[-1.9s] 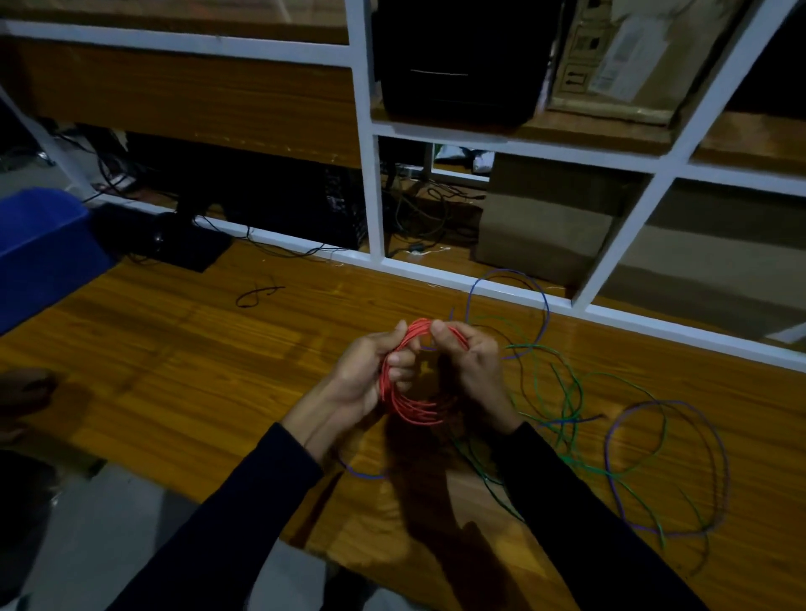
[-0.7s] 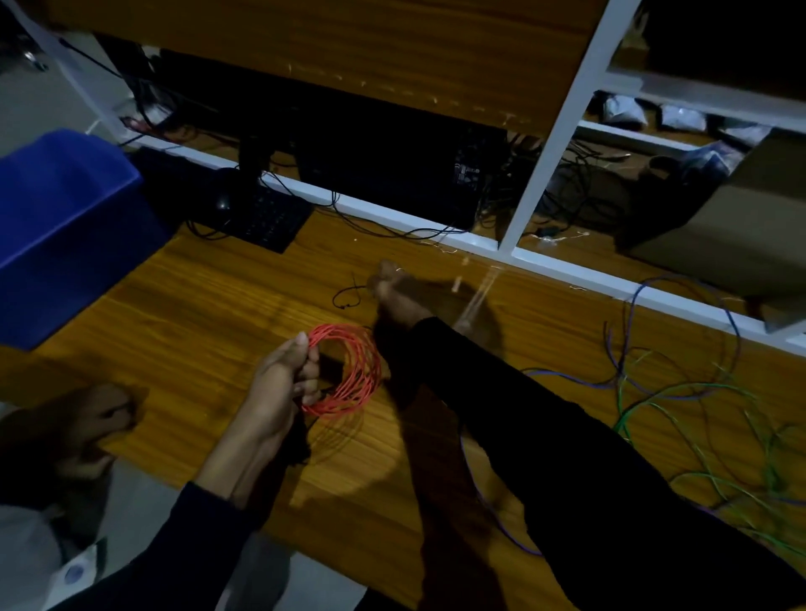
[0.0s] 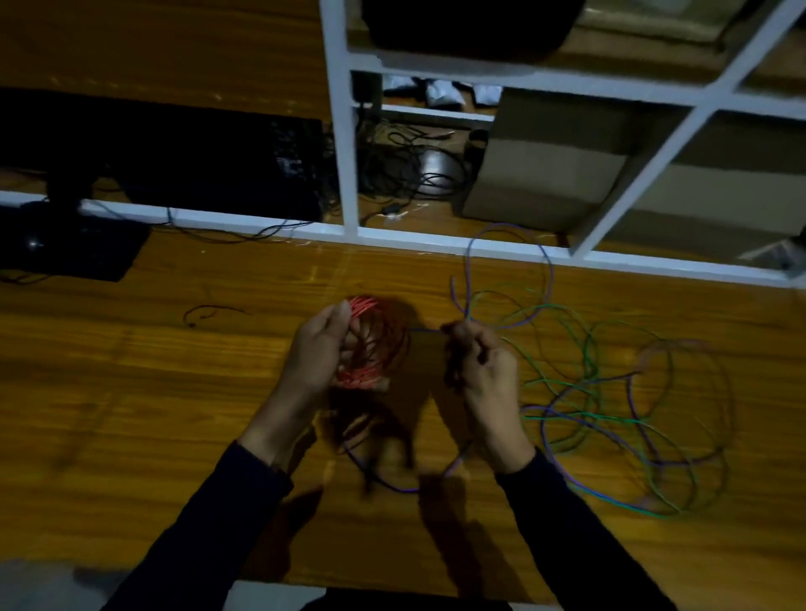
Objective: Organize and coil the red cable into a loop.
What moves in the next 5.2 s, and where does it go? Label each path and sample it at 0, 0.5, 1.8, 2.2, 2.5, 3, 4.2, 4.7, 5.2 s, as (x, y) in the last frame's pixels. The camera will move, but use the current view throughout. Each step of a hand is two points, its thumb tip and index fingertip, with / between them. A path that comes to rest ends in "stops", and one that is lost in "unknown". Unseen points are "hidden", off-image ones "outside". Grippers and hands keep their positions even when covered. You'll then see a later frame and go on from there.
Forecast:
red cable: (366, 343) (569, 356) (595, 348) (599, 349) (588, 358) (566, 425) (575, 426) stops
black zip tie: hidden hidden (640, 347) (646, 354) (633, 362) (636, 374) (650, 373) stops
left hand: (346, 300)/(360, 329) (558, 335)/(560, 373) (577, 332)/(575, 330) (568, 338)/(571, 338) (565, 341)/(562, 346) (556, 351)/(560, 358) (568, 346)/(567, 349) stops
right hand: (459, 326)/(445, 331) (558, 383)/(545, 379) (576, 371)/(575, 352) (581, 378)/(585, 366) (572, 381)/(572, 378) (589, 372)/(592, 359) (593, 367)/(589, 358) stops

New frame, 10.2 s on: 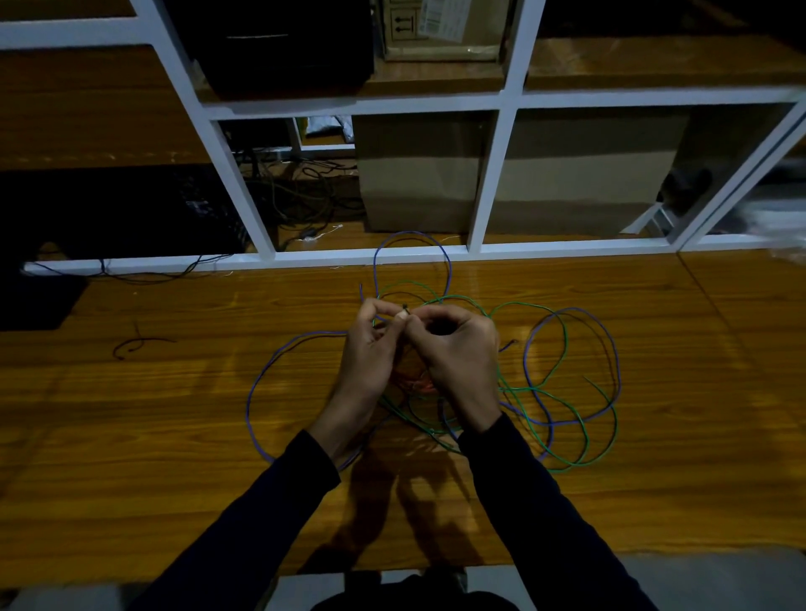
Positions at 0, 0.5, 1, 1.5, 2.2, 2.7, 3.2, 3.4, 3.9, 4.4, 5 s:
red cable: (412, 379) (413, 377) (413, 379) (415, 378) (414, 355) (410, 345) (409, 346) (409, 347) (414, 336) (414, 348) (406, 369)
black zip tie: (405, 309) (406, 306) (406, 307) (406, 308) (407, 312) (405, 317) (403, 319) (403, 319) (407, 320) (414, 331) (425, 341)
left hand: (403, 312)/(406, 315) (406, 310)/(406, 313) (406, 311)/(406, 314) (407, 311)/(405, 313) (404, 317)/(403, 315) (399, 324)/(401, 320) (399, 324)/(401, 320) (401, 326)/(402, 321) (407, 327)/(408, 324) (399, 338)/(408, 332) (427, 355)/(416, 361)
right hand: (409, 314)/(411, 317) (410, 311)/(413, 313) (410, 314)/(410, 317) (411, 312)/(413, 314) (412, 320)/(412, 315) (407, 331)/(410, 316) (408, 334)/(421, 317) (408, 332)/(423, 316) (414, 323)/(423, 311) (425, 331)/(423, 326) (431, 334)/(435, 323)

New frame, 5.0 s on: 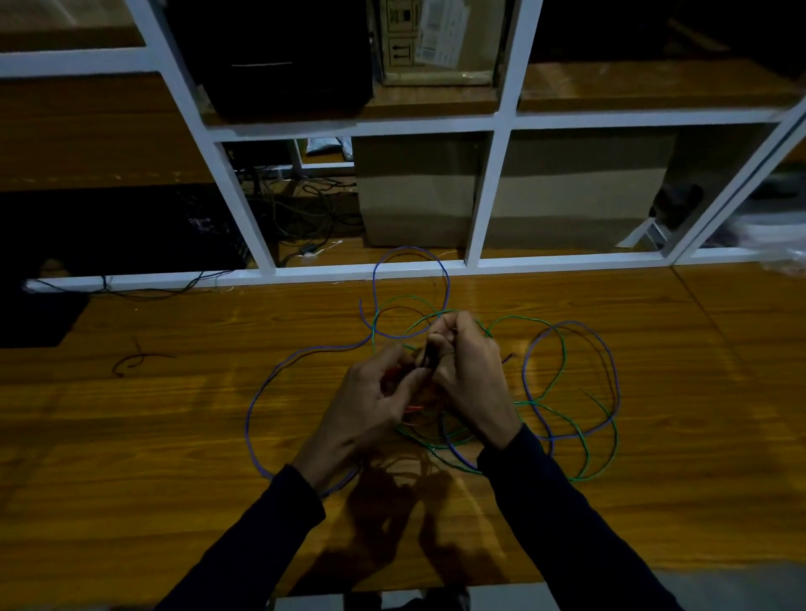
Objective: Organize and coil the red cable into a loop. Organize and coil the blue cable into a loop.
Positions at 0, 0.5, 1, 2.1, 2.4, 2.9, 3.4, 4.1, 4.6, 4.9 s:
red cable: (405, 384) (400, 399) (264, 388) (227, 319) (219, 316) stops
blue cable: (524, 384) (524, 384) (524, 384) (524, 384) (524, 384) (524, 384) (421, 422) (318, 277) (287, 292) (325, 252)
green cable: (523, 403) (523, 403) (523, 403) (523, 403) (412, 377) (449, 381) (514, 384) (495, 387) stops
left hand: (426, 370)/(416, 376) (416, 371)/(410, 371) (274, 348)/(262, 364) (235, 311)/(243, 315) (228, 299)/(232, 294) (342, 357)/(343, 346) (367, 327)/(375, 321) (326, 291)/(333, 279) (295, 264)/(305, 250) (335, 276)/(337, 273)
right hand: (430, 349)/(434, 338) (420, 354)/(415, 337) (396, 326)/(390, 317) (350, 410)/(340, 412) (380, 386)/(381, 382) (419, 371)/(424, 377) (488, 384)/(493, 387) (336, 272)/(333, 282) (328, 282)/(326, 274) (353, 247)/(355, 202)

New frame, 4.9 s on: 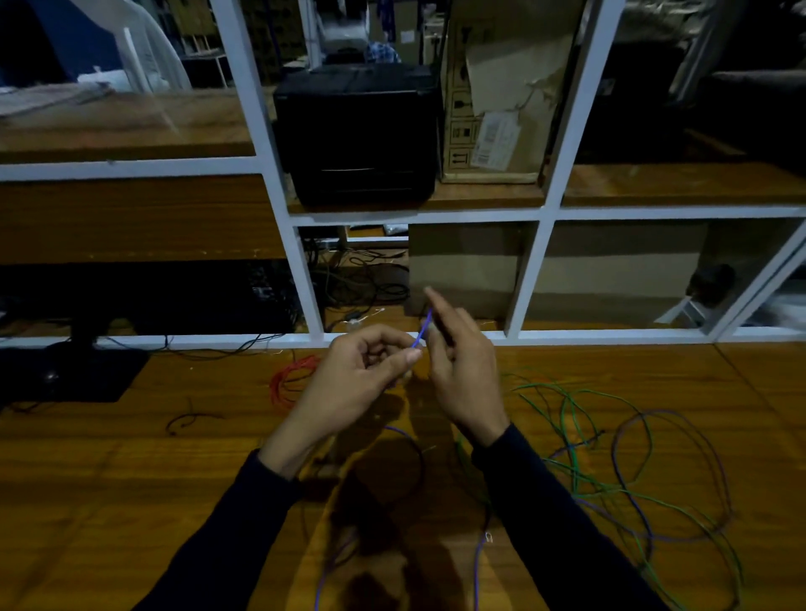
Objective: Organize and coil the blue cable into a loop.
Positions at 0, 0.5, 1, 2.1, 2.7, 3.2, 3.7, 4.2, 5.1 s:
blue cable: (421, 335) (386, 366) (353, 380) (344, 409) (371, 445) (312, 412) (254, 477) (291, 493) (280, 418)
left hand: (416, 353)/(417, 350) (381, 324)/(346, 329) (363, 357)/(379, 381) (392, 405)/(395, 382) (370, 407)/(377, 428) (331, 343)/(357, 317) (359, 392)/(367, 373) (348, 397)/(385, 410) (351, 392)/(359, 396)
right hand: (428, 326)/(431, 286) (400, 376)/(393, 371) (421, 328)/(417, 323) (395, 431)/(390, 427) (471, 388)/(466, 383) (392, 478)/(378, 467) (393, 456)/(385, 446) (430, 356)/(408, 343) (374, 511)/(361, 484)

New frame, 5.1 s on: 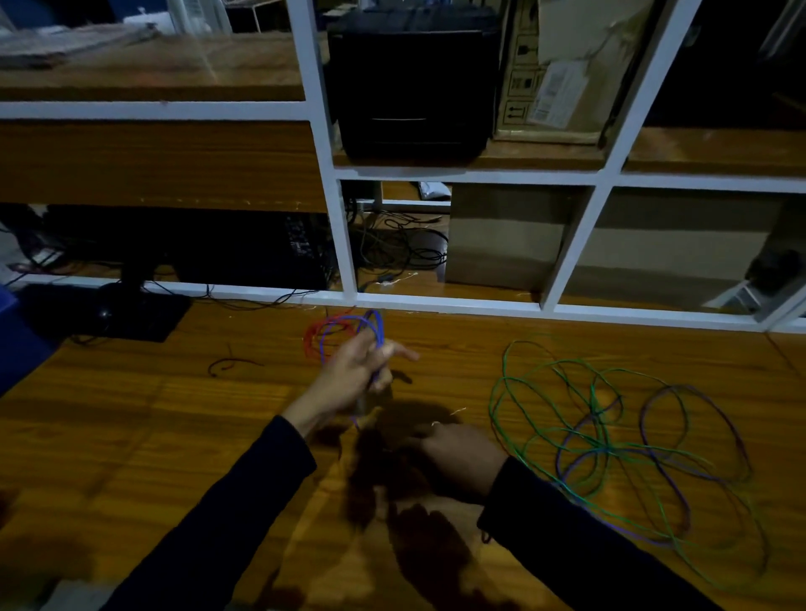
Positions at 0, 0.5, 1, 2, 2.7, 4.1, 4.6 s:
blue cable: (363, 338) (408, 392) (429, 395) (418, 390) (410, 364) (420, 354) (288, 294)
green cable: (602, 447) (602, 447) (602, 447) (602, 447) (602, 447) (602, 447) (579, 397)
left hand: (390, 346)/(396, 351) (425, 396)/(422, 416) (409, 368)/(441, 389) (403, 340)/(433, 364) (387, 322)/(419, 322) (439, 362)/(440, 376) (260, 276)/(273, 281)
right hand: (405, 459)/(393, 434) (474, 396)/(470, 396) (490, 345)/(489, 350) (428, 346)/(427, 363) (431, 336)/(411, 346) (459, 403)/(463, 412) (542, 382)/(544, 388)

